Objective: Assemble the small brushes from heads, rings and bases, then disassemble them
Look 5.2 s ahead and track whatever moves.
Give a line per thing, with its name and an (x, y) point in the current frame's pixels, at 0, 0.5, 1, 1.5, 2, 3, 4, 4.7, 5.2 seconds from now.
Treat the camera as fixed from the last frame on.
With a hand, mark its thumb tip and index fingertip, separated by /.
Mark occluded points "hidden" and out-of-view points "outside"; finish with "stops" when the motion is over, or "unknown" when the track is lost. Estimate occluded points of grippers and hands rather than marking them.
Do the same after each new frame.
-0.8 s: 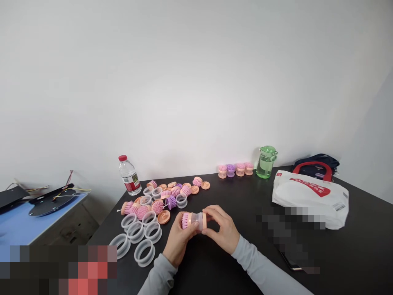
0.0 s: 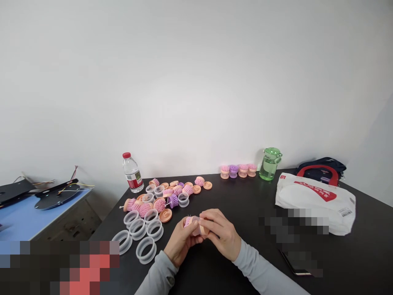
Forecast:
pink brush head with clear ring: (191, 224) (194, 223) (194, 222) (195, 223) (193, 224) (195, 224) (198, 224) (198, 221) (196, 220)
peach round brush base: (202, 228) (208, 222) (207, 222) (208, 222) (205, 226) (208, 224) (212, 223) (212, 222) (209, 219)
left hand: (200, 219)/(200, 224) (206, 230)/(196, 225) (206, 232)/(196, 220) (207, 232)/(197, 218) (201, 221)/(196, 225) (205, 235)/(196, 220) (204, 233)/(198, 218) (205, 233)/(198, 215) (202, 228)/(197, 214)
right hand: (207, 229)/(197, 224) (201, 228)/(205, 226) (204, 221)/(203, 219) (206, 216)/(203, 225) (204, 234)/(200, 216) (203, 225)/(206, 229) (206, 218)/(208, 227) (208, 214)/(210, 227) (205, 226)/(208, 223)

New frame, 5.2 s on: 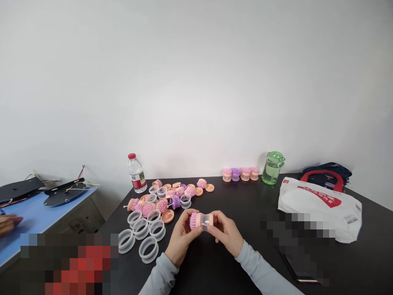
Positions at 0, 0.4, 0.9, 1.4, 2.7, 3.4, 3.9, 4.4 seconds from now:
peach round brush base: (211, 220) (213, 228) (211, 220) (212, 221) (212, 224) (210, 225) (210, 222) (208, 221)
left hand: (204, 228)/(199, 215) (207, 237)/(201, 222) (203, 228)/(200, 218) (202, 227)/(201, 217) (206, 236)/(200, 215) (205, 234)/(198, 216) (204, 232)/(197, 216) (203, 231)/(197, 215)
right hand: (207, 227)/(209, 225) (209, 217)/(211, 230) (208, 225)/(209, 224) (209, 222)/(209, 223) (210, 217)/(211, 229) (208, 221)/(205, 228) (208, 224)/(206, 214) (207, 227)/(210, 209)

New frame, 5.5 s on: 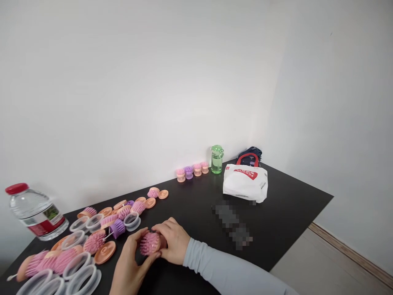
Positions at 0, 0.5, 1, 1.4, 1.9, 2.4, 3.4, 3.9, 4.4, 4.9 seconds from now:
pink brush head with clear ring: (149, 243) (175, 188) (172, 183) (170, 180) stops
peach round brush base: (162, 242) (175, 196) (173, 190) (172, 186) stops
pink brush head: (154, 193) (154, 193) (154, 193) (152, 197) (153, 238) (130, 254) (139, 250) (136, 251) (142, 256) (133, 251)
clear plastic ring: (132, 221) (132, 221) (132, 221) (132, 221) (132, 221) (132, 221) (158, 239) (153, 245) (161, 247) (149, 242)
left hand: (156, 250)/(146, 232) (147, 248)/(142, 231) (149, 258)/(147, 233) (143, 258)/(141, 235) (143, 259)/(143, 236) (135, 259)/(134, 241) (149, 255)/(141, 240) (145, 258)/(140, 239) (153, 270)/(145, 244) (145, 258)/(138, 240)
right hand: (153, 259)/(150, 235) (175, 190)/(177, 186) unknown

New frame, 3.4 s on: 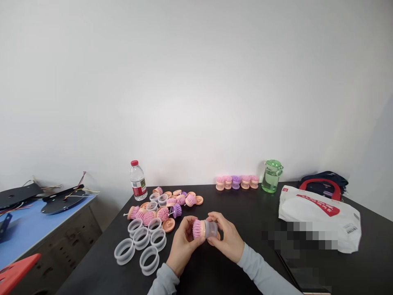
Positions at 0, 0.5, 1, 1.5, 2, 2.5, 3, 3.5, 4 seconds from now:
pink brush head: (198, 230) (198, 230) (202, 236) (196, 229) (196, 230) (187, 222) (195, 232) (194, 234) (196, 236)
clear plastic ring: (211, 229) (210, 232) (214, 237) (207, 228) (208, 229) (196, 228) (205, 235) stops
left hand: (207, 238)/(199, 223) (205, 239)/(199, 222) (212, 252)/(204, 228) (205, 238)/(198, 222) (204, 238)/(196, 221) (190, 224)/(187, 216) (202, 239)/(198, 221) (205, 242)/(200, 227) (207, 246)/(203, 233)
right hand: (216, 239)/(208, 218) (211, 238)/(206, 226) (213, 221)/(210, 230) (216, 227)/(213, 216) (214, 234)/(210, 220) (217, 245)/(209, 231) (211, 247)/(209, 227) (207, 246)/(209, 227) (209, 242)/(211, 235)

